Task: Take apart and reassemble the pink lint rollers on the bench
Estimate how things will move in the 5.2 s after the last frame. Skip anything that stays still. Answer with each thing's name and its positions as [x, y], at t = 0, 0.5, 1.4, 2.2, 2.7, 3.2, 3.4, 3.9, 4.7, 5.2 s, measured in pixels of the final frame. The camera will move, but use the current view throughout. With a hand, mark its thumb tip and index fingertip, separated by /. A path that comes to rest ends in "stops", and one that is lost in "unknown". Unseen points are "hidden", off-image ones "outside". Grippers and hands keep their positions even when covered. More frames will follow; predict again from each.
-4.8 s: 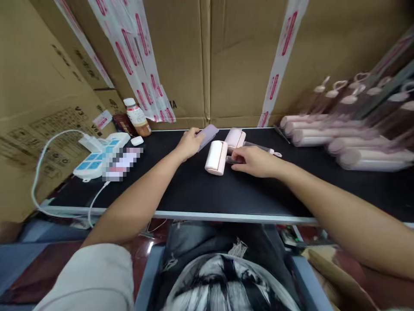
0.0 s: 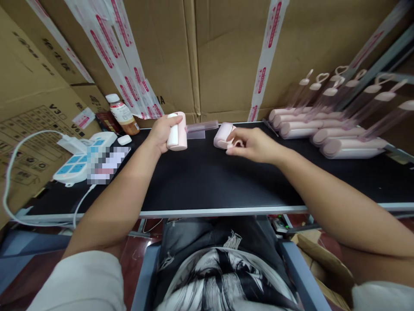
white lint roll: [189, 142] [192, 148] [208, 163] [208, 158] [198, 141] [208, 130] [211, 131] [212, 135] [220, 129] [219, 132]
pink roller frame: [199, 145] [202, 153] [211, 173] [216, 169] [221, 175] stops
translucent purple handle: [219, 150] [222, 164] [219, 197] [229, 188] [244, 183] [242, 178] stops
pink heart-loop cap: [234, 144] [235, 155] stops
round pink end cap: hidden hidden hidden hidden hidden [190, 123] [193, 123] [193, 131] [194, 152] [195, 153]
right hand: [227, 149]/[228, 143] [230, 141]/[229, 141] [225, 165]/[226, 154] [227, 156]/[225, 146] [222, 155]/[218, 152] unknown

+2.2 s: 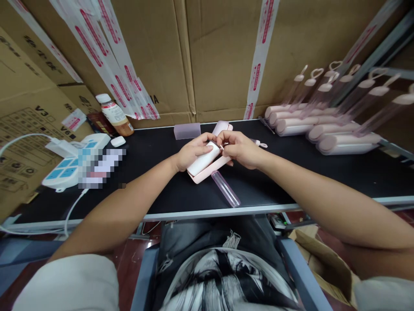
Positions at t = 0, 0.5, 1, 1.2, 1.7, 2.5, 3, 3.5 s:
white lint roll: [204, 159] [193, 142] [203, 130] [206, 130] [207, 134] [216, 128] stops
translucent purple handle: [226, 189] [241, 183] [239, 178] stops
round pink end cap: hidden hidden [184, 123] [187, 123] [187, 132] [190, 153] stops
left hand: [218, 147]/[217, 142] [196, 125]/[191, 124] [194, 113]/[185, 120] [200, 119]/[187, 120] [205, 132]/[184, 125] [199, 147]/[193, 142] [191, 145]/[183, 145] [127, 153]/[121, 145]
right hand: [223, 156]/[221, 146] [219, 155]/[214, 152] unknown

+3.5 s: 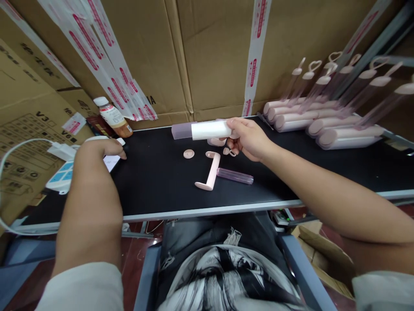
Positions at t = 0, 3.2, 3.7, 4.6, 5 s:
white lint roll: [211, 130] [213, 127] [207, 130] [162, 123] [162, 124]
round pink end cap: hidden hidden [229, 134] [192, 145] [191, 144]
right hand: [221, 121]/[225, 128] [222, 112]/[224, 124] [222, 121]/[220, 129] [191, 142]/[193, 142] [202, 127]/[203, 130]

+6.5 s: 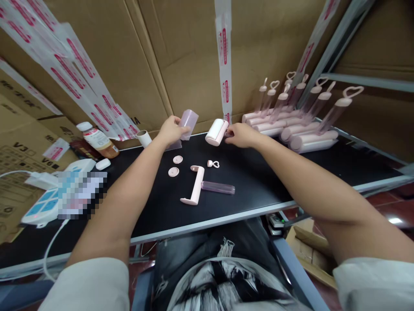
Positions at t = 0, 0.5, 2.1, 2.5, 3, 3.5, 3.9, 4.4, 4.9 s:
translucent purple roller cover: [188, 124] [203, 135] [195, 139] stops
pink roller frame: [197, 186] [197, 186] hidden [176, 148] [172, 151] [171, 152] [164, 154] stops
translucent purple handle: [219, 187] [219, 187] [218, 103] [204, 136] [190, 144] [165, 142] [144, 148] [158, 147] [153, 149]
pink heart-loop cap: [213, 163] [213, 163] [213, 163] [213, 163] [213, 163] [213, 163] [213, 163] [198, 156] [172, 152]
white lint roll: [215, 130] [219, 138] stops
translucent purple handle: [229, 133] hidden [238, 146] stops
left hand: [189, 129]/[183, 123] [199, 136]/[197, 132] unknown
right hand: [226, 141]/[229, 139] [228, 145]/[231, 142] [218, 121]/[216, 114] [204, 143]/[203, 136] [194, 148]/[193, 137] [171, 140]/[175, 133] [187, 152]/[188, 146] [193, 159]/[196, 158] [176, 154]/[172, 151]

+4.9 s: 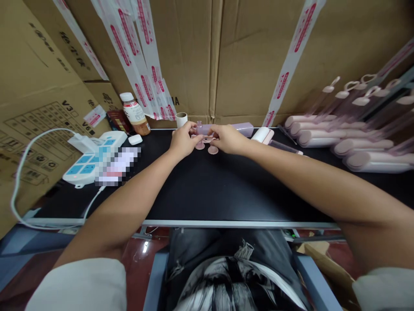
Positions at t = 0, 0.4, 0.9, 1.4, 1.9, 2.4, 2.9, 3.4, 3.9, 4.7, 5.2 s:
white lint roll: [260, 135] [260, 135] [260, 135] [259, 137] [254, 138] [244, 139] [228, 129] [214, 121] [202, 109] [170, 88] [178, 93]
pink roller frame: [268, 137] [268, 137] [268, 137] [263, 144] [257, 144] [257, 143] [241, 133] [228, 121] [217, 109] [185, 83] [194, 89]
translucent purple handle: [283, 147] [283, 147] [283, 147] [276, 147] [269, 147] [267, 146] [261, 143] [254, 119] [244, 105] [214, 72] [222, 82]
pink heart-loop cap: [300, 153] [300, 153] [300, 153] [295, 158] [291, 163] [284, 158] [273, 150] [301, 111] [283, 122] [264, 134] [264, 134]
left hand: [201, 137]/[198, 129] [200, 137]/[198, 128] [199, 137]/[197, 128] [202, 138]/[197, 126] [223, 139]/[222, 130] [258, 143]/[244, 132] [242, 139]/[226, 127] [229, 125]/[218, 121] [219, 110]/[201, 101] [188, 86]/[173, 85] [199, 89]/[183, 92]
right hand: [211, 143]/[207, 138] [208, 143]/[208, 141] [203, 140]/[204, 138] [253, 129]/[253, 122] [261, 151]/[263, 138] [260, 154]/[265, 143] [266, 162]/[261, 159] [282, 123]/[284, 106] [263, 139]/[263, 140] [218, 140]/[226, 146] [235, 132]/[231, 122]

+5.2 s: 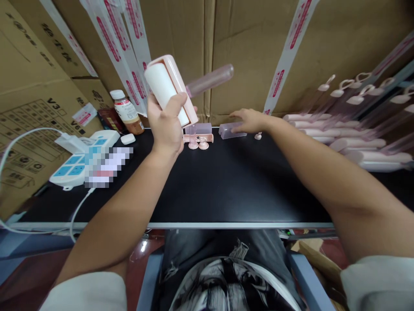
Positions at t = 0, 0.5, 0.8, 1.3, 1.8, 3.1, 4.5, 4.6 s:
white lint roll: [165, 92] [214, 125] [230, 146] [225, 145] [243, 162] hidden [226, 136] [227, 136]
pink roller frame: [181, 88] [224, 132] [237, 154] [234, 149] [247, 173] [236, 173] [241, 171] [241, 171]
translucent purple handle: [211, 80] [242, 143] [250, 169] [259, 175] [268, 183] [260, 178] [264, 179] [264, 179]
left hand: [188, 87]/[174, 91] [225, 137]/[214, 121] [234, 161]/[231, 146] [237, 155]/[229, 140] [256, 166]/[246, 152] unknown
right hand: [230, 132]/[226, 122] [239, 120]/[236, 115] [247, 149]/[241, 134] [238, 161]/[235, 146] [257, 167]/[255, 152] [235, 154]/[232, 151] [242, 142]/[233, 130] [243, 140]/[235, 130]

